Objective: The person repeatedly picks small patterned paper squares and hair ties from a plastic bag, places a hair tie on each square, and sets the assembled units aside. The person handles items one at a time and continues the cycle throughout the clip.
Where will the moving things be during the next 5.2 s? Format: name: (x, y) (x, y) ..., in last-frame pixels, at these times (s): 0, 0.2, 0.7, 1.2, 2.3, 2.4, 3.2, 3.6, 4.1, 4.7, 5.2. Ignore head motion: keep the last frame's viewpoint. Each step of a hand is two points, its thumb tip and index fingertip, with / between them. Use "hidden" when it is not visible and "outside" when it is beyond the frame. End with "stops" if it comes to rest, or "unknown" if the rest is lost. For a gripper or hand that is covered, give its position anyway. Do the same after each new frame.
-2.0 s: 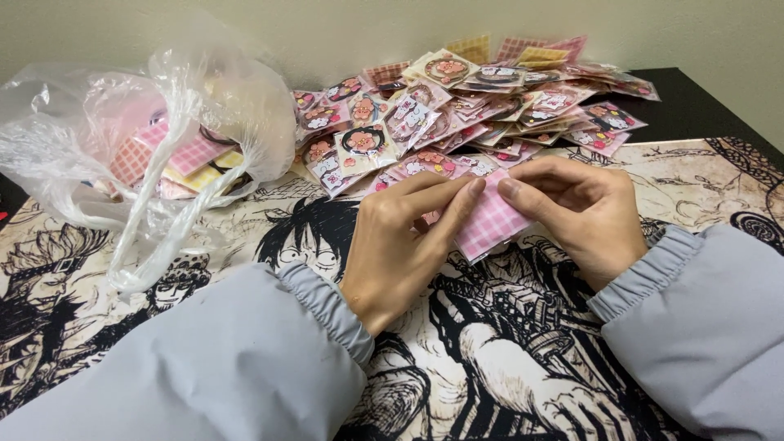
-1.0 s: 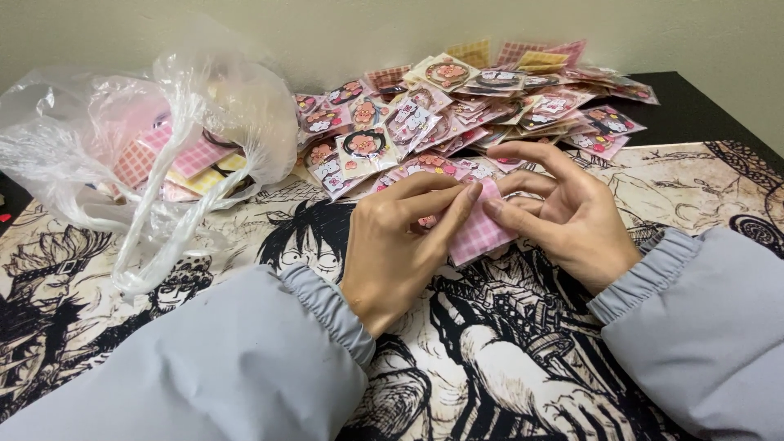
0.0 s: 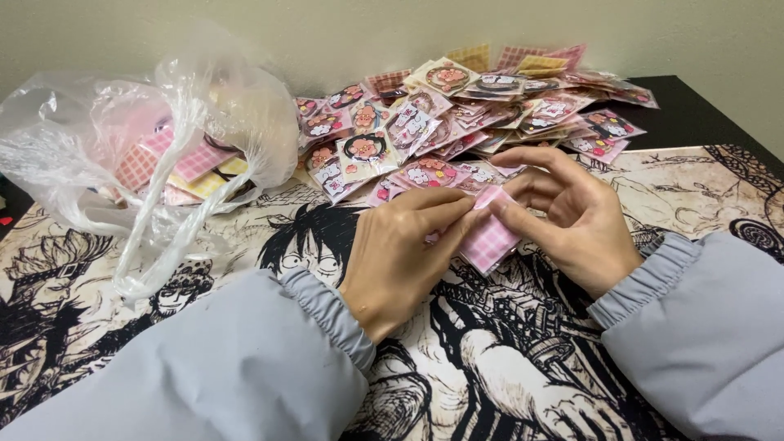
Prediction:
pink checkered square packet: (489, 233) (488, 233) (474, 220) (471, 248) (480, 200) (482, 196) (489, 211) (478, 231) (462, 219) (461, 229) (467, 230)
dark brown hair tie: hidden hidden hidden hidden hidden (606, 171) (569, 202) (551, 218) stops
left hand: (476, 223)/(477, 205) (473, 216)/(475, 204) (441, 171)/(448, 170) (462, 186)/(465, 167) (477, 229)/(462, 166) (480, 220)/(461, 156) (503, 236)/(473, 148) (498, 198)/(484, 188) (466, 172)/(461, 174) (479, 200)/(461, 159) (462, 201)/(468, 178)
right hand: (497, 213)/(496, 157) (496, 215)/(495, 160) (494, 214)/(501, 161) (479, 234)/(477, 209) (600, 130)/(570, 145) (628, 125)/(604, 146) (509, 193)/(499, 207) (495, 209)/(488, 218) (489, 211)/(488, 227) (491, 210)/(489, 235) (492, 197)/(502, 242)

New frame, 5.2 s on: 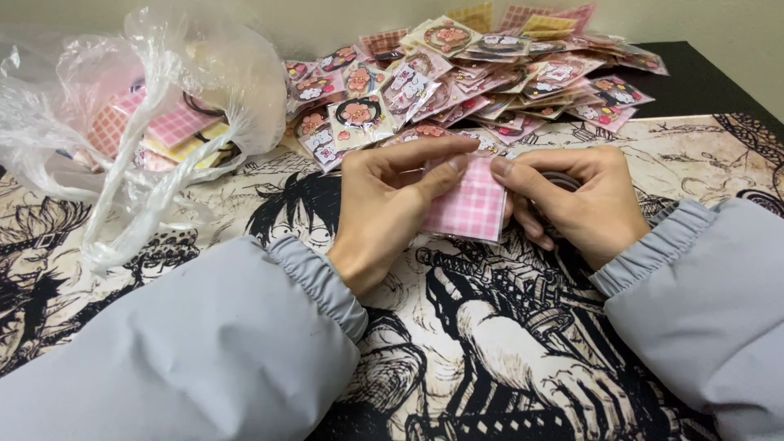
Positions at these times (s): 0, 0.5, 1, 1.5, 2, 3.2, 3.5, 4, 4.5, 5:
pink checkered square packet: (467, 198) (472, 201) (461, 190) (488, 207) (480, 181) (471, 198) (477, 200) (479, 200) (480, 195) (453, 181)
dark brown hair tie: (557, 183) (561, 181) (574, 167) (541, 191) (552, 175) (481, 186) (483, 187) (479, 180) (469, 176) (449, 163)
left hand: (461, 167)/(468, 141) (468, 168)/(473, 144) (444, 163)/(455, 140) (499, 199)/(501, 172) (517, 214)/(504, 153) (473, 172)/(480, 128) (468, 171)/(471, 125) (463, 160)/(468, 132) (445, 164)/(463, 122) (437, 150)/(445, 123)
right hand: (494, 162)/(503, 211) (505, 163)/(495, 182) (514, 142)/(497, 131) (495, 193)/(498, 112) (534, 167)/(511, 123) (499, 172)/(496, 132) (500, 169)/(498, 134) (501, 166)/(494, 138) (496, 177)/(494, 137) (483, 181)/(464, 139)

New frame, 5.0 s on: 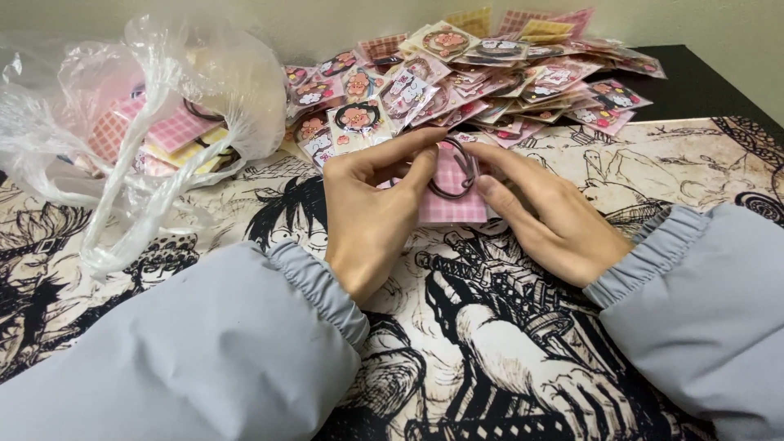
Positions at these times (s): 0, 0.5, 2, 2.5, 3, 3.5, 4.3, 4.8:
right hand: (481, 185)/(462, 143) (481, 188)/(472, 152) (481, 189)/(469, 157) stops

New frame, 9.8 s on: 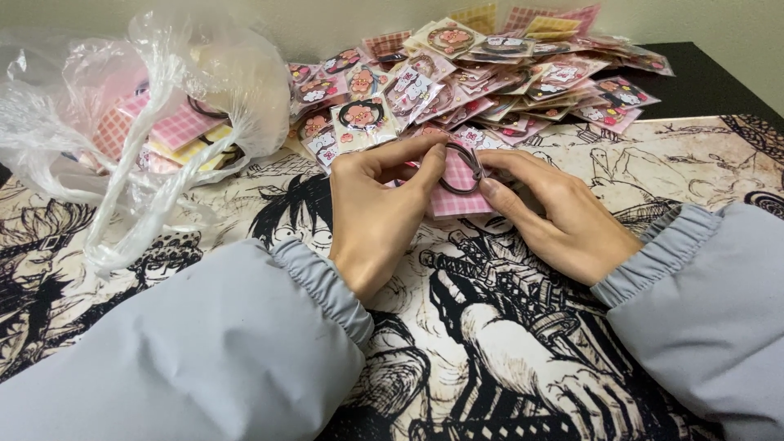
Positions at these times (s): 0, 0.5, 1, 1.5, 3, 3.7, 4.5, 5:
pink checkered square packet: (457, 180) (454, 181) (326, 22) hidden (191, 127) stops
dark brown hair tie: (456, 168) (452, 169) outside hidden (211, 130) stops
salmon and white checkered packet: hidden hidden hidden hidden (529, 165) (532, 166) (509, 189) (489, 175)
left hand: (441, 152)/(451, 135) (439, 156)/(446, 133) outside (164, 119)/(175, 113) (134, 94)/(168, 89) (503, 192)/(462, 116) (494, 197)/(485, 137) (478, 186)/(472, 125)
right hand: (486, 188)/(473, 159) (488, 189)/(471, 159) (511, 196)/(493, 164) (488, 190)/(478, 162) (570, 123)/(567, 105) (573, 119)/(568, 103) (540, 146)/(531, 119) (517, 163)/(521, 112)

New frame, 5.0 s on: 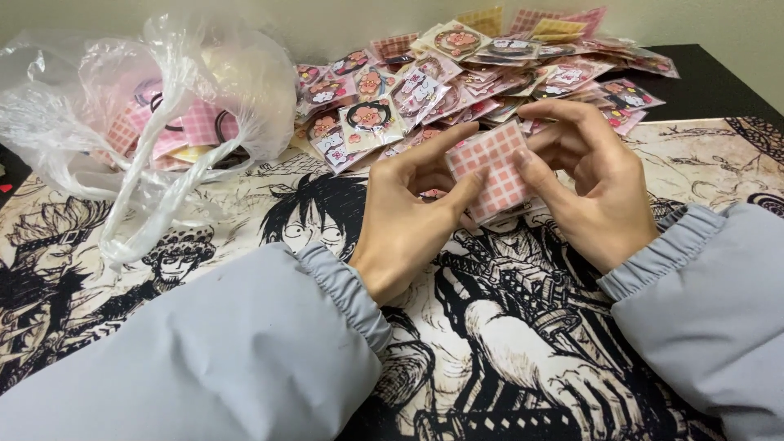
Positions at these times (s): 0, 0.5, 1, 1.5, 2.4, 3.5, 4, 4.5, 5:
left hand: (481, 181)/(476, 122) (491, 197)/(481, 131) (493, 184)/(477, 131) (491, 175)/(497, 159) (499, 168)/(505, 177) (506, 181)/(506, 192) (495, 176)/(499, 168) (501, 180)/(503, 174) (495, 176)/(492, 163)
right hand: (519, 159)/(524, 110) (523, 160)/(526, 111) (507, 171)/(515, 127) (504, 179)/(507, 129) (502, 186)/(494, 139) (504, 173)/(496, 142) (502, 177)/(496, 142) (505, 182)/(501, 144) (508, 181)/(500, 142)

